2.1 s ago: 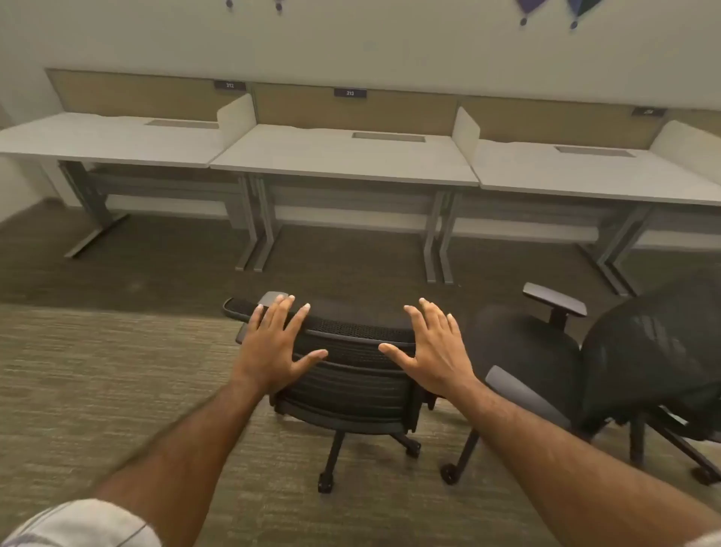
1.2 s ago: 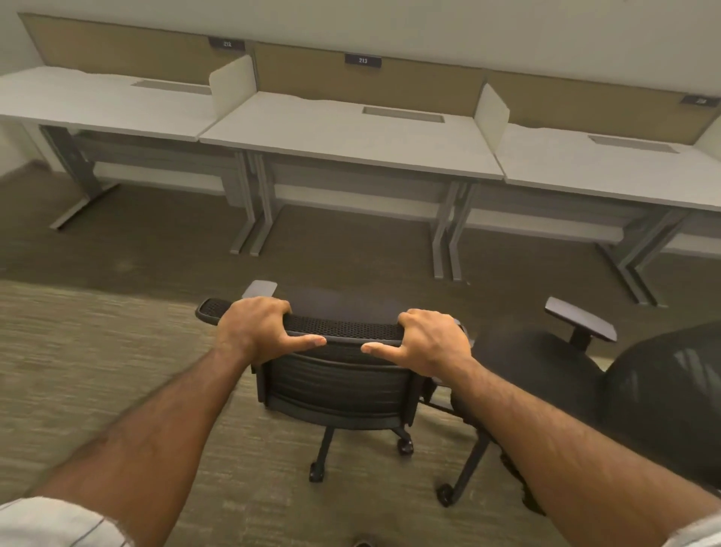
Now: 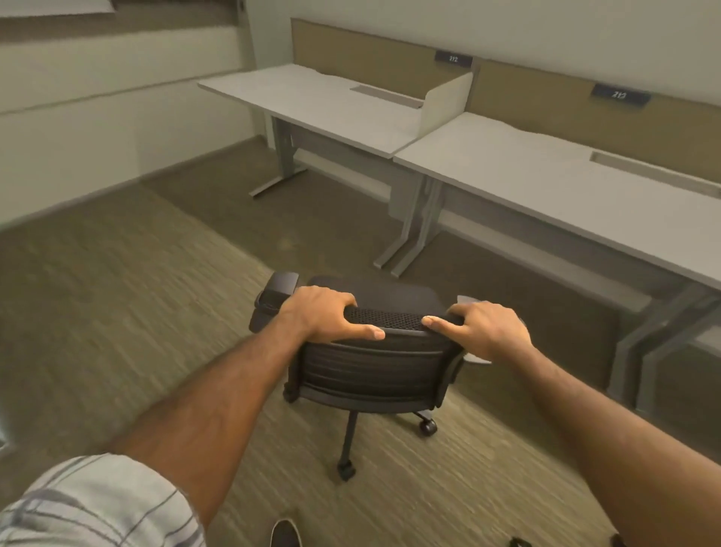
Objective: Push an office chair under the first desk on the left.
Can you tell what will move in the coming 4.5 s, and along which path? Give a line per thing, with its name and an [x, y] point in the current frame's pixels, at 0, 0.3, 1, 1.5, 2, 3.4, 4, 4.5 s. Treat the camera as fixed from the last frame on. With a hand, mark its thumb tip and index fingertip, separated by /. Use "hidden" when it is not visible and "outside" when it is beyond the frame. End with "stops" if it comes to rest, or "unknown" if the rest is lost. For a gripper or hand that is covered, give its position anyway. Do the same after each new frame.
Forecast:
black mesh-back office chair: [367, 355] [307, 281] [269, 183] [247, 138] [209, 110] [179, 68] [174, 66] [167, 65]
left hand: [381, 328]/[351, 308] [326, 267]/[307, 258] [266, 167]/[257, 172] [246, 125]/[241, 133] [211, 96]/[213, 110] [182, 62]/[188, 74] [178, 57]/[188, 74] [185, 60]/[204, 73]
right hand: [422, 315]/[443, 324] [361, 250]/[382, 264] [291, 158]/[313, 176] [269, 117]/[287, 136] [233, 95]/[250, 114] [196, 68]/[206, 79] [193, 66]/[203, 80] [195, 73]/[211, 71]

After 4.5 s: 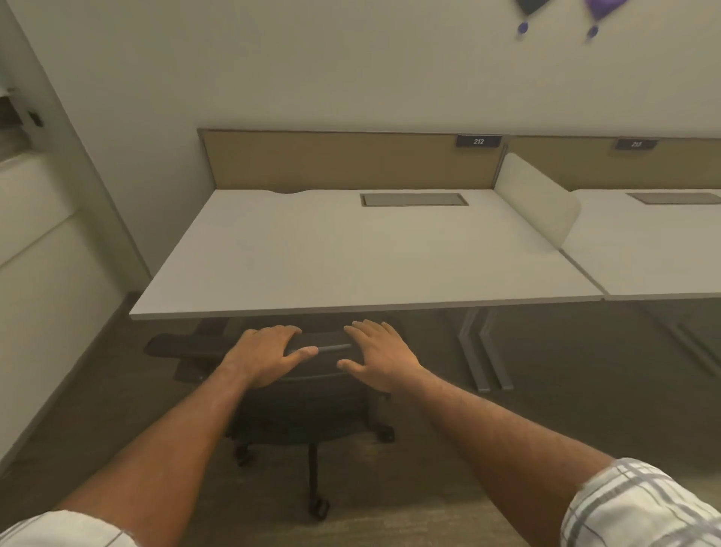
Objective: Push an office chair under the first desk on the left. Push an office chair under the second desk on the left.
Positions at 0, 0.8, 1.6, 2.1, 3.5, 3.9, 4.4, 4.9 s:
black mesh-back office chair: [302, 395] [295, 359] stops
left hand: [315, 346]/[299, 328] [630, 458]/[589, 373] outside outside unknown
right hand: [339, 358]/[346, 323] [698, 523]/[716, 448] outside outside unknown

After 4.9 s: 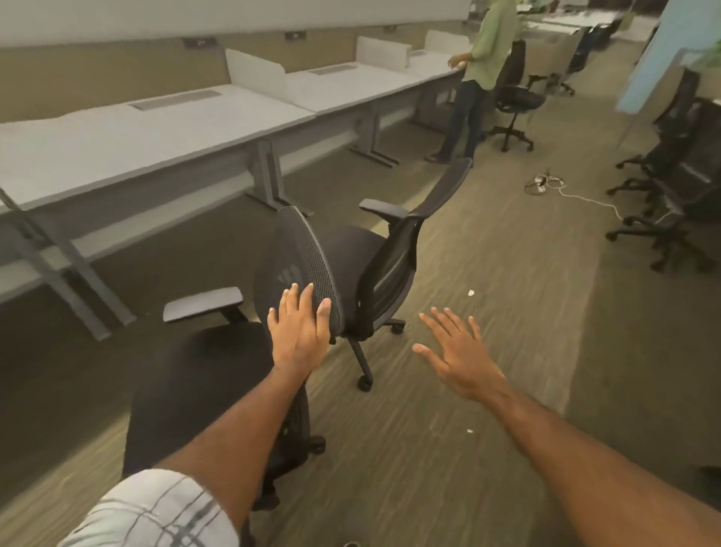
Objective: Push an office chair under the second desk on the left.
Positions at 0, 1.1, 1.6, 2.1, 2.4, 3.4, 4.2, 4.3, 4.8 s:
black mesh-back office chair: [237, 367] [260, 398] [253, 402] [216, 407] [185, 404] outside outside outside outside
left hand: [327, 300]/[309, 287] [339, 336]/[288, 350] [290, 369]/[241, 404] [192, 396]/[142, 421] [128, 399]/[81, 425] outside outside outside outside
right hand: [418, 340]/[424, 308] [347, 290]/[309, 264] [301, 314]/[314, 300] [239, 341]/[260, 316] [187, 342]/[211, 316] outside outside outside outside

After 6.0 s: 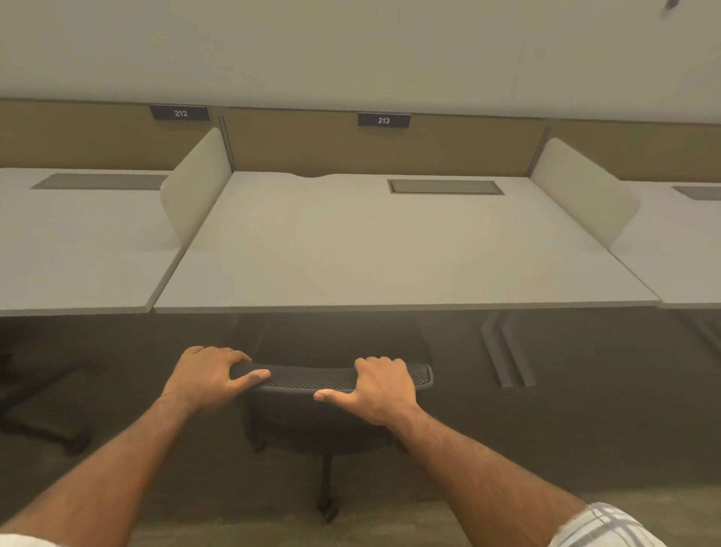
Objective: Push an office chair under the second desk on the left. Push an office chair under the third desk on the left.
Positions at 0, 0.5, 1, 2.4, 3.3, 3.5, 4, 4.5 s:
black mesh-back office chair: [327, 400] [326, 415] [296, 368] stops
left hand: [265, 367]/[250, 364] [346, 362]/[336, 331] [552, 480]/[536, 400] unknown
right hand: [318, 390]/[368, 386] [411, 388]/[438, 345] [617, 523]/[660, 465] unknown

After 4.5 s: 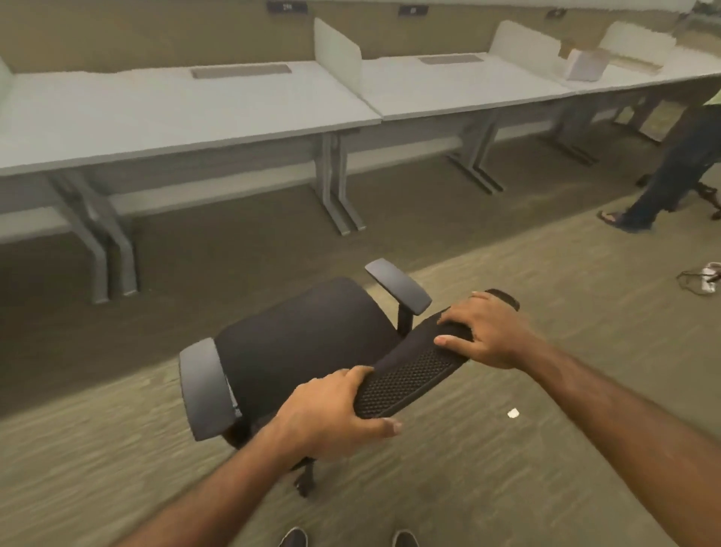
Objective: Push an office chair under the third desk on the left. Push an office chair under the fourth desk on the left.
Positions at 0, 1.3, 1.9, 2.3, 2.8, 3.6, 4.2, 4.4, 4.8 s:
black mesh-back office chair: [338, 361] [272, 306] [242, 248] [226, 216] [197, 197] [168, 182] [157, 175] stops
left hand: [406, 421]/[381, 372] [255, 261]/[228, 259] [211, 181]/[189, 188] [193, 145]/[172, 157] [145, 130]/[126, 146] [104, 121]/[91, 131] [26, 148]/outside outside outside
right hand: [436, 332]/[442, 327] [299, 223]/[319, 235] [249, 157]/[268, 172] [227, 128]/[244, 143] [182, 110]/[205, 128] [153, 111]/[178, 129] [96, 129]/[95, 105] [3, 138]/outside outside

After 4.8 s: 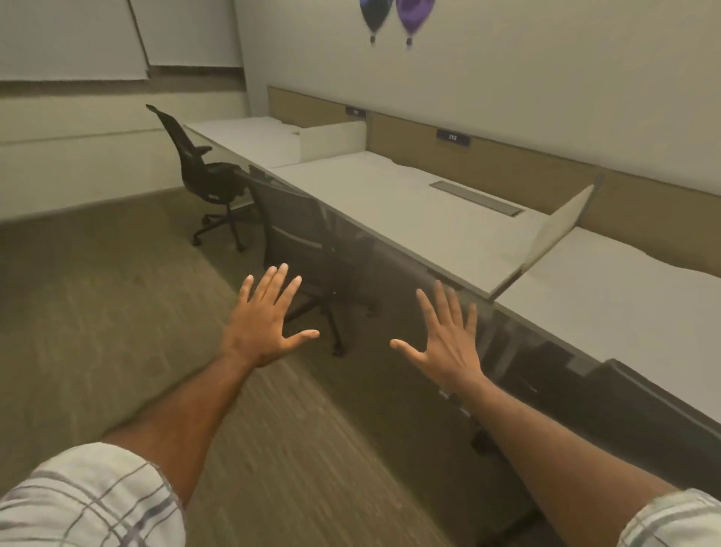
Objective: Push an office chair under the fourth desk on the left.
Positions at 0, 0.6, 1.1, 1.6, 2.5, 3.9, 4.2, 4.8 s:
left hand: [317, 329]/[295, 283] [192, 297]/[167, 266] [165, 246]/[135, 224] [126, 210]/[107, 200] [122, 158]/[109, 154] [145, 108]/[150, 103] [143, 103]/[154, 105] [145, 107]/[155, 114]
right hand: [393, 339]/[419, 289] [240, 292]/[254, 256] [191, 234]/[202, 212] [159, 205]/[170, 189] [156, 155]/[168, 154] [149, 105]/[162, 101] [149, 106]/[166, 109] [148, 107]/[156, 112]

